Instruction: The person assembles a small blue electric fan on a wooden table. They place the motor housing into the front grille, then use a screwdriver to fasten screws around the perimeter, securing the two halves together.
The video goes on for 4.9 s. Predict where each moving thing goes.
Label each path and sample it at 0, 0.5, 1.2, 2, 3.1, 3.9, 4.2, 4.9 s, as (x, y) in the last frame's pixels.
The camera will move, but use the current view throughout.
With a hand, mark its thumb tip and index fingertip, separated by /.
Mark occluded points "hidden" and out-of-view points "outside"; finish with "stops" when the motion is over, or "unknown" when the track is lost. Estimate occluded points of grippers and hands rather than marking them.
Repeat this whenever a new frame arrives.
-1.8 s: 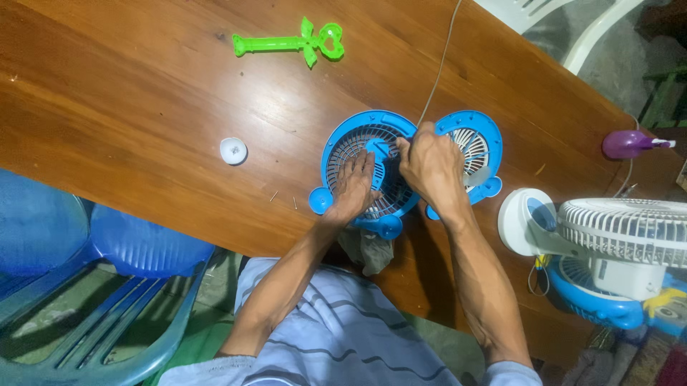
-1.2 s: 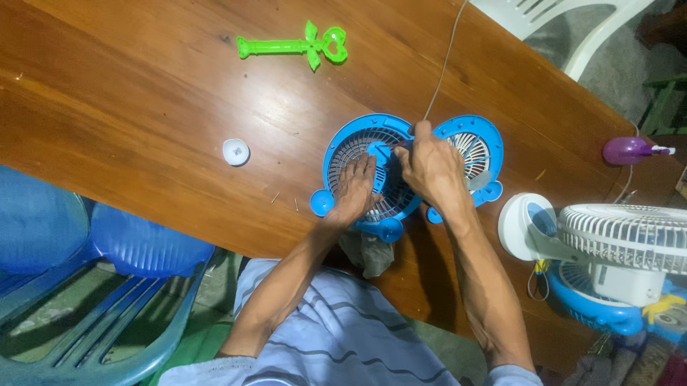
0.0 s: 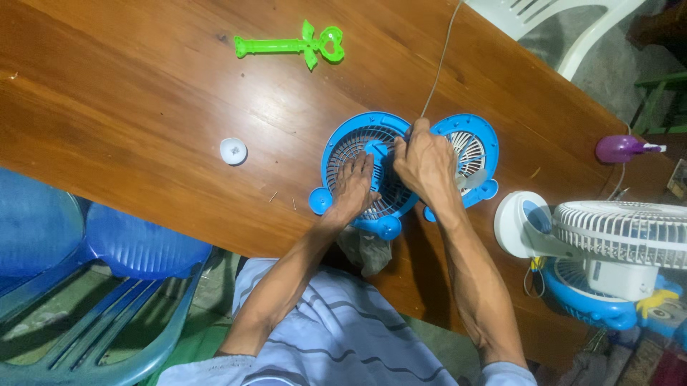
purple-handled screwdriver: (407, 136) (407, 136) (417, 140) (424, 157) (398, 152) (449, 196) (452, 208) (433, 217)
left hand: (377, 197)/(370, 154) (378, 197)/(370, 153) (377, 196)/(369, 154) (377, 196)/(368, 153) (376, 198)/(368, 154) (345, 188)/(341, 174) (359, 200)/(349, 172) (306, 156)/(301, 150)
right hand: (399, 138)/(415, 136) (399, 141)/(414, 136) (409, 143)/(421, 142) (416, 157)/(428, 152) (397, 155)/(402, 143) (460, 195)/(461, 192) (461, 209)/(463, 206) (446, 219)/(446, 216)

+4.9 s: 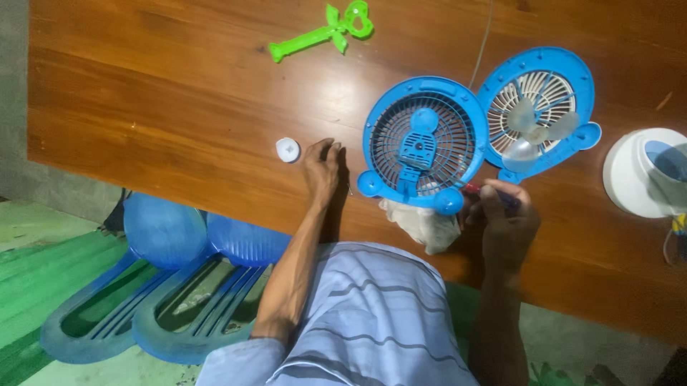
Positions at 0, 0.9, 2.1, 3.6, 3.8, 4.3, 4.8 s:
purple-handled screwdriver: (472, 190) (463, 215) (462, 222) (432, 206) (431, 206) (445, 214) (454, 238)
small metal screw: (317, 184) (317, 184) (317, 184) hidden hidden (316, 175) (359, 172)
left hand: (335, 145)/(331, 140) (329, 118)/(328, 118) (358, 189)/(366, 192) (312, 172)/(310, 168) (320, 187)/(316, 183) (315, 178)/(317, 173) (353, 172)/(362, 173)
right hand: (487, 190)/(489, 187) (486, 225)/(484, 221) (498, 227)/(489, 223) (460, 205)/(454, 202) (460, 205)/(453, 204) (472, 221)/(464, 214) (481, 248)/(478, 239)

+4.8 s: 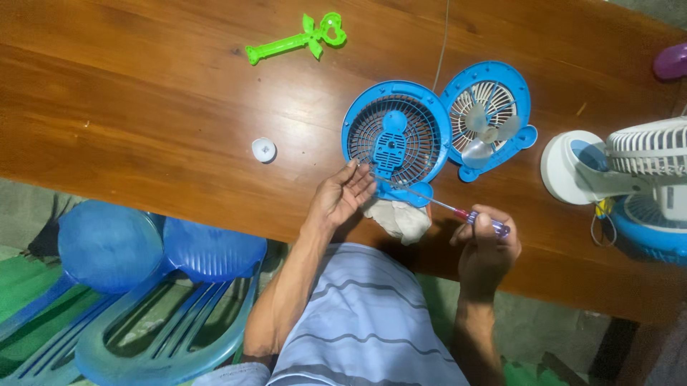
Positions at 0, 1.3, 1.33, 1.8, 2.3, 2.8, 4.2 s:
purple-handled screwdriver: (457, 211) (447, 207) (447, 207) (437, 207) (428, 211) (430, 184) (415, 145)
small metal screw: (355, 163) (364, 166) (363, 166) (364, 164) (375, 169) hidden hidden
left hand: (350, 164)/(358, 164) (361, 165)/(371, 164) (361, 164)/(371, 164) (360, 165)/(369, 163) (371, 171)/(377, 170) (394, 160)/(406, 163) (404, 169)/(410, 174)
right hand: (484, 217)/(478, 210) (471, 214)/(470, 207) (470, 214)/(471, 207) (451, 221)/(459, 210) (436, 227)/(444, 213) (437, 197)/(440, 180) (421, 154)/(423, 138)

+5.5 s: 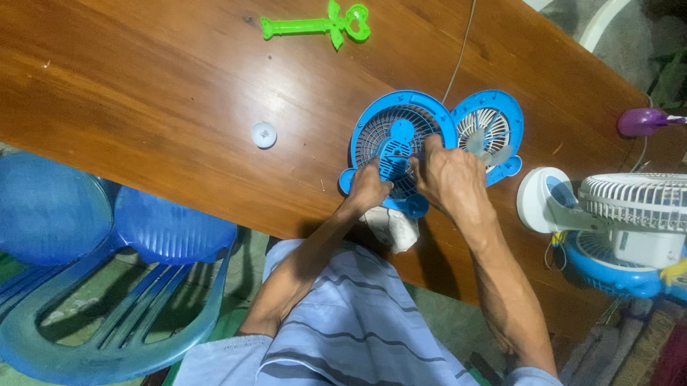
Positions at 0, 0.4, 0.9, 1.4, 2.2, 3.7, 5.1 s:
purple-handled screwdriver: (414, 160) (412, 161) (413, 160) (415, 160) (414, 158) (411, 161) (453, 164)
left hand: (389, 187)/(375, 163) (390, 185)/(380, 163) (389, 185)/(376, 158) (388, 186)/(373, 157) (389, 185)/(373, 156) (389, 184)/(381, 165) (321, 180)/(313, 184)
right hand: (412, 160)/(435, 156) (411, 154)/(439, 162) (412, 151)/(437, 161) (414, 156)/(435, 155) (411, 158)/(426, 151) (409, 156)/(429, 165) (462, 165)/(467, 160)

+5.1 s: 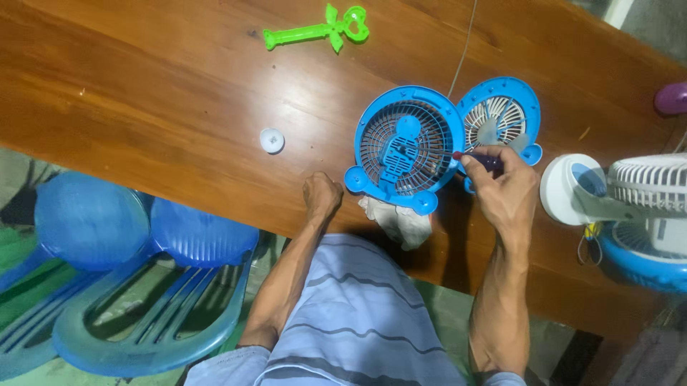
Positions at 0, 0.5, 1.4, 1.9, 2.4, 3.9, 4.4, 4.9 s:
purple-handled screwdriver: (459, 157) (482, 178) (491, 186) (496, 190) (491, 190) stops
left hand: (337, 182)/(330, 186) (327, 170)/(318, 172) (394, 170)/(395, 165) (400, 163)/(400, 160) (408, 163)/(406, 160) (405, 189)/(410, 164) (404, 190)/(409, 165) (403, 178)/(407, 166)
right hand: (467, 157)/(475, 152) (496, 180)/(498, 177) (511, 193)/(509, 192) (515, 198)/(513, 197) (510, 198)/(509, 196) (506, 194)/(507, 192) stops

